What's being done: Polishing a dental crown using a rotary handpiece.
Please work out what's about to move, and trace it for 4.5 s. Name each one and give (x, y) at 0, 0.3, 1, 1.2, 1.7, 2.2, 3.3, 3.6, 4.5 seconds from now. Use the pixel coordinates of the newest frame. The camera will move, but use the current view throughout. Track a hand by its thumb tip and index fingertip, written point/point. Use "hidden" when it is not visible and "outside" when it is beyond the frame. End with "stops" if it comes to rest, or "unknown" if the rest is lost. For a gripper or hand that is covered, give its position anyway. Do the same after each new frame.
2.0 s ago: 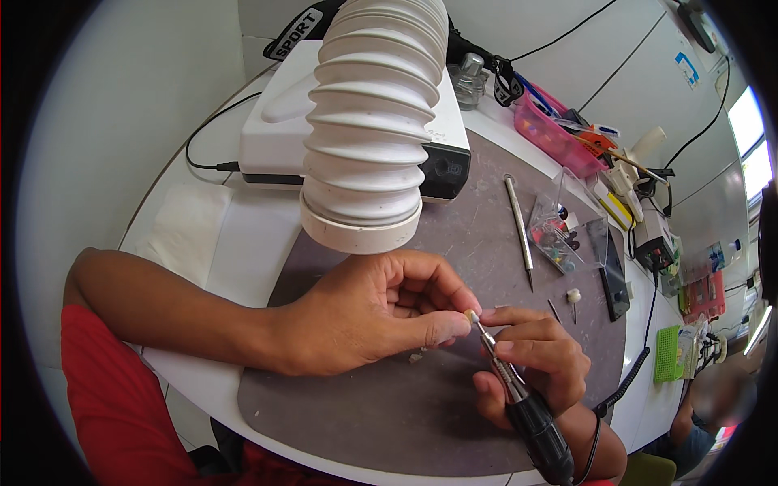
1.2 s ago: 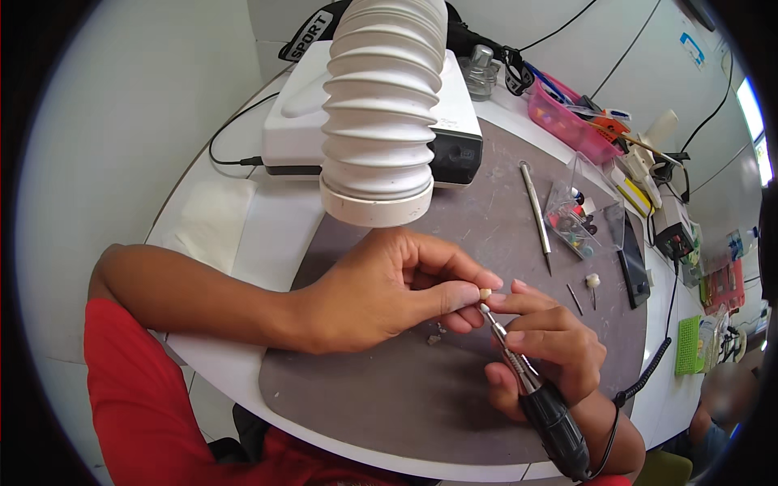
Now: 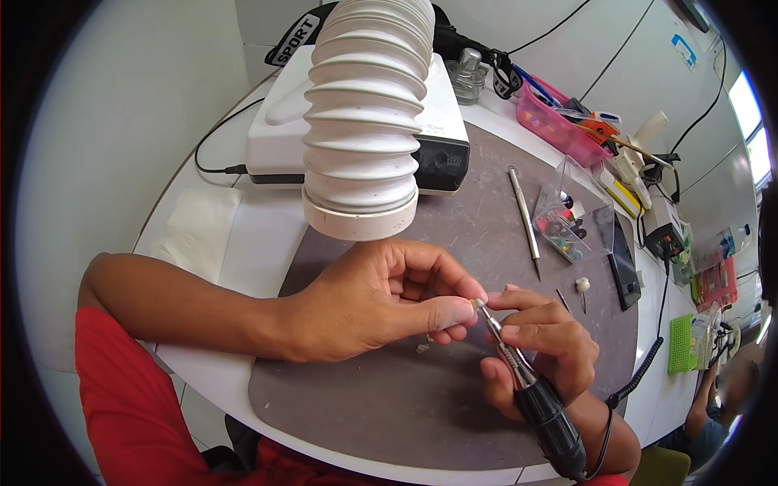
right hand: (478, 355)/(513, 331) (479, 354)/(511, 332) (477, 353)/(509, 330) (481, 351)/(513, 327) (476, 367)/(512, 343) (470, 370)/(506, 350) (477, 358)/(510, 333) (474, 356)/(506, 331) unknown

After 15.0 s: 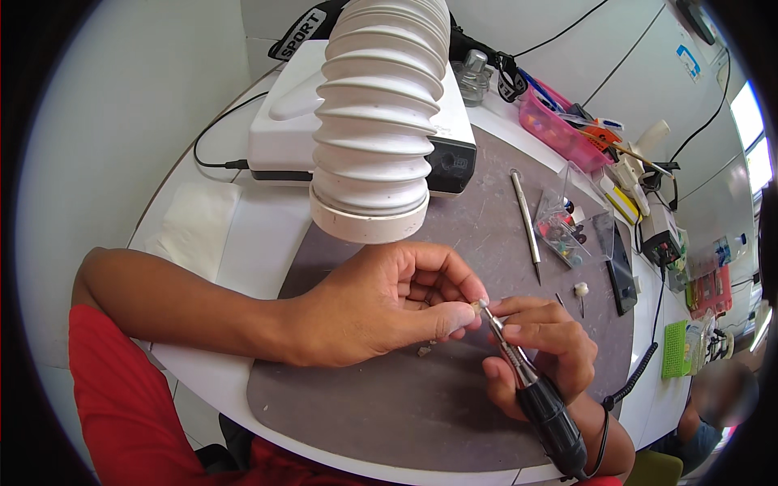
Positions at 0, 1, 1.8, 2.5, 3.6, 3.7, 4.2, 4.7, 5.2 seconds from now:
right hand: (478, 355)/(513, 333) (483, 353)/(517, 331) (485, 358)/(521, 336) (479, 371)/(515, 345) (480, 362)/(513, 336) stops

